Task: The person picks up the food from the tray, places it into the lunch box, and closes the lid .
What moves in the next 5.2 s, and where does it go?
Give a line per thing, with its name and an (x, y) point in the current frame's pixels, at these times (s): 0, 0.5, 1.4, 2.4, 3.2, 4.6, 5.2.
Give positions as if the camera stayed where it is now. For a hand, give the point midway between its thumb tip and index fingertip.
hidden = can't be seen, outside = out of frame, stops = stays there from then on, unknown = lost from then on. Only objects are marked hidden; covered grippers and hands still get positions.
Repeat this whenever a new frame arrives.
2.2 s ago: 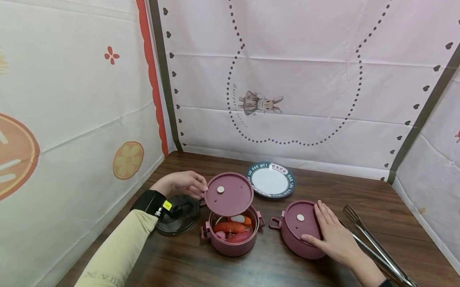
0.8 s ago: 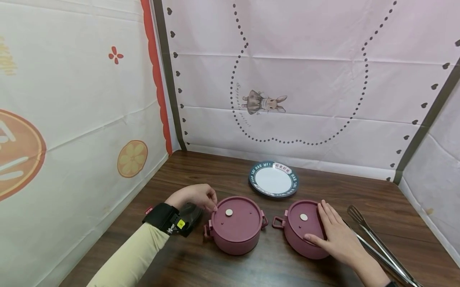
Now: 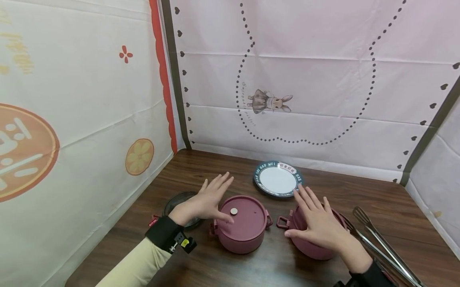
pink inner lid with white valve: (242, 218) (242, 218) (241, 218) (242, 218) (241, 218) (270, 193) (308, 197)
pink lunch box tier with food: (242, 236) (242, 236) (242, 236) (242, 236) (241, 235) (269, 211) (307, 216)
left hand: (225, 197) (230, 211) (228, 213) (229, 216) (225, 215) (245, 189) (282, 192)
right hand: (279, 209) (255, 206) (240, 216) unknown

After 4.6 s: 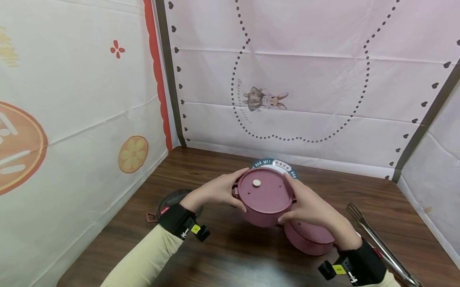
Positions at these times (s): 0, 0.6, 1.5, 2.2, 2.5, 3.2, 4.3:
pink inner lid with white valve: (265, 191) (303, 195) (320, 204) stops
pink lunch box tier with food: (264, 209) (301, 213) (316, 222) stops
left hand: (240, 187) (277, 189) (293, 195) (291, 196) (280, 210) (278, 209) (278, 205)
right hand: (269, 194) (308, 201) (324, 211) (324, 212) (326, 211) (329, 218) (332, 227)

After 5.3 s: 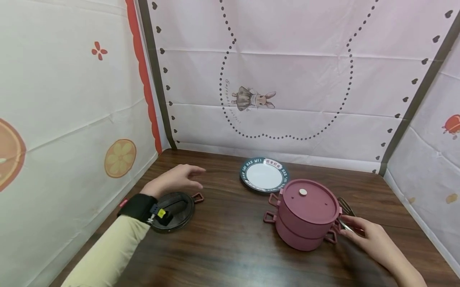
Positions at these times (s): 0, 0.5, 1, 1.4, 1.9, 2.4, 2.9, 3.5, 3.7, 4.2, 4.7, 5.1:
dark transparent lid with handle: (173, 210) (173, 210) (172, 211) (183, 200) (236, 184) (286, 186) (306, 200) (312, 203) (311, 203) (311, 201) stops
left hand: (197, 178) (172, 196) (168, 202) (180, 189) (234, 172) (284, 175) (305, 188) (314, 191) (313, 191) (314, 190) (305, 179) (276, 185)
right hand: (328, 222) (328, 223) (324, 224) (323, 225) (323, 225) (322, 225) (322, 225) (322, 225) (322, 225) (322, 225) (342, 215) (335, 206)

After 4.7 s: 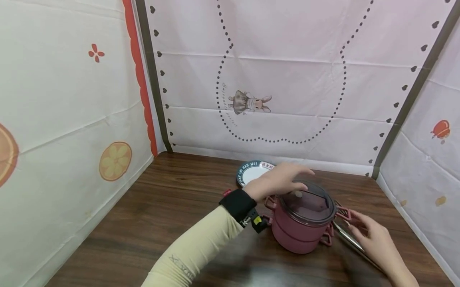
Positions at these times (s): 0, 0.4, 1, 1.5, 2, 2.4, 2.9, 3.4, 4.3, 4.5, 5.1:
left hand: (301, 181) (272, 188) (268, 192) (268, 193) (268, 194) (268, 194) (268, 194) (268, 195) (262, 207) stops
right hand: (337, 217) (330, 208) (326, 208) (324, 209) (321, 211) (323, 211) (322, 212) (321, 213) (319, 226) (318, 224) (314, 223)

